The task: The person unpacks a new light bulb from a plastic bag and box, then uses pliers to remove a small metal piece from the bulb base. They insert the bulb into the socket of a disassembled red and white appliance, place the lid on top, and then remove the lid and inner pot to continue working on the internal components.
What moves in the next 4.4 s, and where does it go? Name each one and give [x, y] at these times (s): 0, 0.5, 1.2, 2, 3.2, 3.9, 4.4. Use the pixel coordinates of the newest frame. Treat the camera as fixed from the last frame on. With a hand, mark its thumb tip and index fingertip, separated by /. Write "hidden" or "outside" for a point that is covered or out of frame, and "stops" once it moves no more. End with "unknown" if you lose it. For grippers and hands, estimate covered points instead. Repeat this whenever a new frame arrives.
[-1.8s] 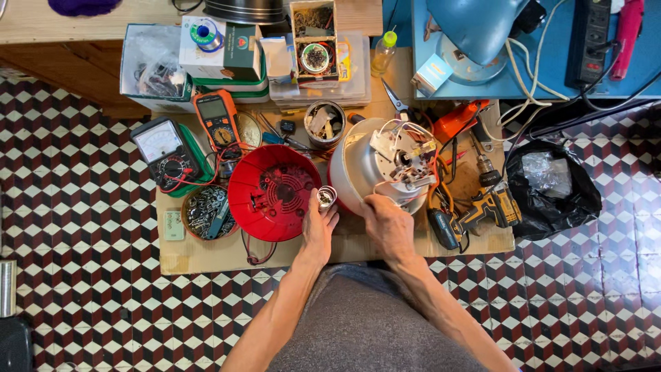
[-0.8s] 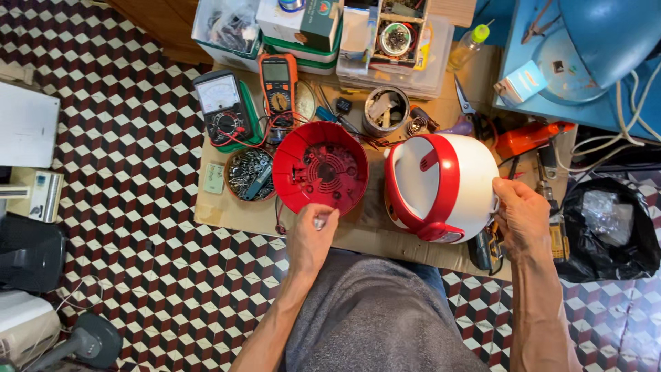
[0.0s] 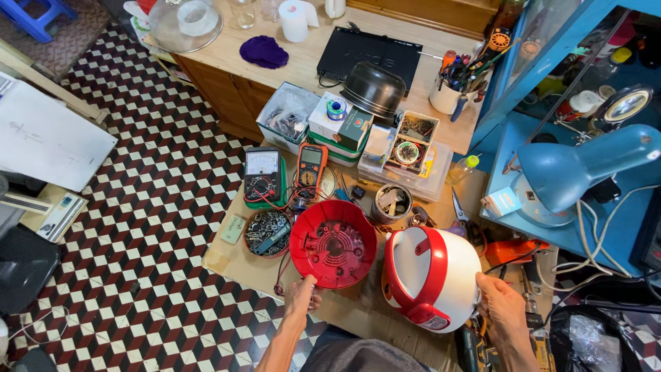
red and white rice cooker body: [434, 279] [441, 273] [441, 281] [411, 270] [452, 330] [434, 271] [464, 265]
red and white cooker lid: [410, 274] [418, 269] [417, 270] [392, 264] [438, 317] [411, 264] [443, 254]
red plastic base cover: [333, 244] [256, 302] [323, 231] [305, 272] outside hidden hidden
small metal cylinder with spring: [287, 340] [267, 366] [280, 310] [316, 344] outside [367, 317] [402, 253]
left hand: [313, 279]/[317, 287] [258, 347]/[266, 352] [289, 283]/[296, 294] [311, 323]/[317, 322] outside [368, 292]/[372, 294] [400, 238]/[402, 237]
right hand: [482, 276]/[475, 281] [485, 273]/[481, 278] [468, 279]/[474, 276] [418, 287]/[447, 263] outside [469, 297]/[467, 291] [440, 266]/[424, 262]

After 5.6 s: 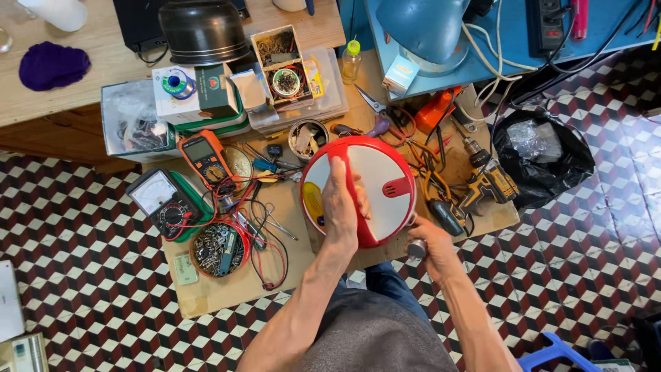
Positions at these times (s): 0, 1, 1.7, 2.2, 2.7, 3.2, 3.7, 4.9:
red and white rice cooker body: [359, 194] [341, 191] stops
red and white cooker lid: [358, 191] [340, 258] [323, 253] stops
small metal cylinder with spring: [416, 250] [395, 204] [370, 213] [371, 206] [377, 199] [374, 198] [370, 198] [369, 194]
left hand: [331, 163]/[358, 179] [344, 297]/[341, 269] [327, 285]/[311, 274] [327, 283]/[307, 273] [328, 278]/[306, 270] stops
right hand: [414, 231]/[403, 218] [381, 213]/[386, 190] [362, 221]/[364, 201] [367, 211]/[368, 197] [380, 203]/[378, 193] [379, 206]/[377, 191] stops

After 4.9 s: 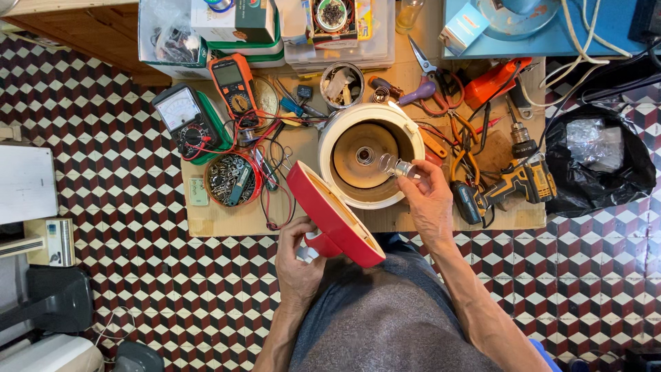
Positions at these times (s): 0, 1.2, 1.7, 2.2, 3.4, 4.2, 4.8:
red and white cooker lid: [335, 215] [330, 215] [332, 214] [340, 216] [352, 227] [255, 278] [264, 284]
small metal cylinder with spring: [400, 166] [407, 168] [404, 168] [397, 170] [388, 161] [347, 171] [359, 171]
left hand: [334, 245]/[313, 228] [330, 244]/[310, 227] [335, 242]/[313, 226] [340, 246]/[319, 228] [342, 278]/[344, 265] [292, 264]/[257, 278] [260, 301]/[222, 306]
right hand: [402, 180]/[412, 163] [408, 180]/[419, 168] [406, 180]/[419, 167] [408, 176]/[407, 164] [390, 175]/[399, 156] [335, 179]/[336, 163] [347, 178]/[350, 160]

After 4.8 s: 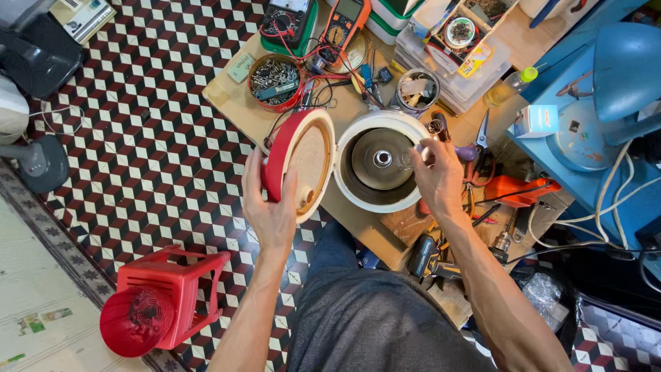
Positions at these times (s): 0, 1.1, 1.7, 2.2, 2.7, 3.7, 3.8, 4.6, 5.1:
red and white cooker lid: [301, 165] [345, 76] [346, 65] [344, 62] [342, 55] [338, 52] [337, 51] [327, 54] [325, 56]
small metal cylinder with spring: [421, 156] [380, 167] [374, 164] [377, 164] [370, 166] [373, 170] stops
left hand: [292, 173]/[257, 151] [354, 64]/[329, 27] [348, 64]/[326, 21] [344, 72]/[318, 36] [345, 75]/[321, 30] [344, 81]/[320, 31] [346, 81]/[320, 31] [346, 86]/[319, 36] [347, 88]/[320, 40]
right hand: [409, 153]/[422, 143] [381, 162]/[385, 154] [373, 170]/[373, 158] [375, 170]/[377, 159] [370, 172]/[375, 158] [375, 173]/[381, 167] [373, 173]/[380, 166] [373, 175]/[377, 158] [374, 185]/[378, 178]

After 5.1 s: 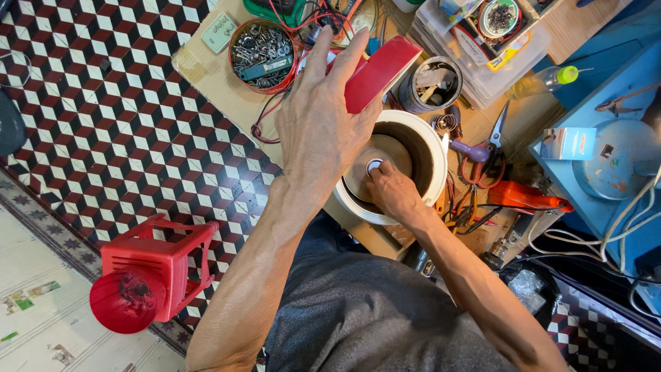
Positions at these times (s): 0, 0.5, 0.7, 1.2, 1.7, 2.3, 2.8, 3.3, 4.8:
red and white cooker lid: [380, 76] [377, 81] [376, 82] [365, 90] [362, 101] [341, 125] stops
small metal cylinder with spring: [375, 166] [378, 166] [377, 167] [378, 164] [379, 168] [382, 162] [386, 165] [389, 168] hidden
dark metal inner pot: hidden hidden hidden hidden hidden outside outside outside [598, 89]
left hand: [381, 98]/[361, 32] [376, 102]/[354, 34] [375, 102]/[348, 35] [378, 108]/[340, 41] [347, 113]/[318, 67] [348, 209]/[343, 201] [523, 112]/[531, 79] outside [511, 228]/[510, 195]
right hand: [372, 184]/[376, 176] [356, 195]/[375, 188] [359, 195]/[381, 192] [364, 191]/[378, 186] [372, 197]/[375, 195] [380, 188]/[381, 174] [375, 200]/[376, 185] [388, 195]/[388, 189] [375, 183]/[367, 174]

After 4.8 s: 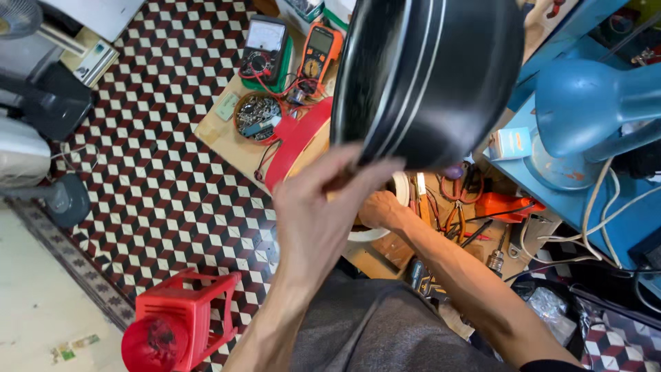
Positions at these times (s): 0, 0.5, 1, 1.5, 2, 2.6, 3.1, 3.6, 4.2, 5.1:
small metal cylinder with spring: hidden [348, 195] [348, 197] [346, 196] [346, 196] [346, 199] [361, 195] [357, 195] [348, 198] [352, 200]
dark metal inner pot: [426, 77] [294, 252] [275, 263] [270, 267] [276, 268] [278, 266] [230, 215] [240, 107] stops
left hand: [384, 178]/[384, 157] [306, 306]/[297, 297] [289, 314]/[281, 308] [284, 321]/[277, 311] [288, 322]/[281, 312] [291, 322]/[283, 312] [249, 246]/[239, 242] [257, 142]/[253, 136] [246, 181]/[243, 173] [360, 230]/[358, 219]
right hand: [357, 203]/[351, 197] [359, 210]/[351, 201] [362, 209]/[351, 206] [364, 211]/[351, 206] [363, 210]/[347, 201] [365, 215]/[346, 203] [378, 209]/[364, 201] [377, 209]/[359, 196] [366, 210]/[350, 199] [361, 205]/[350, 192]

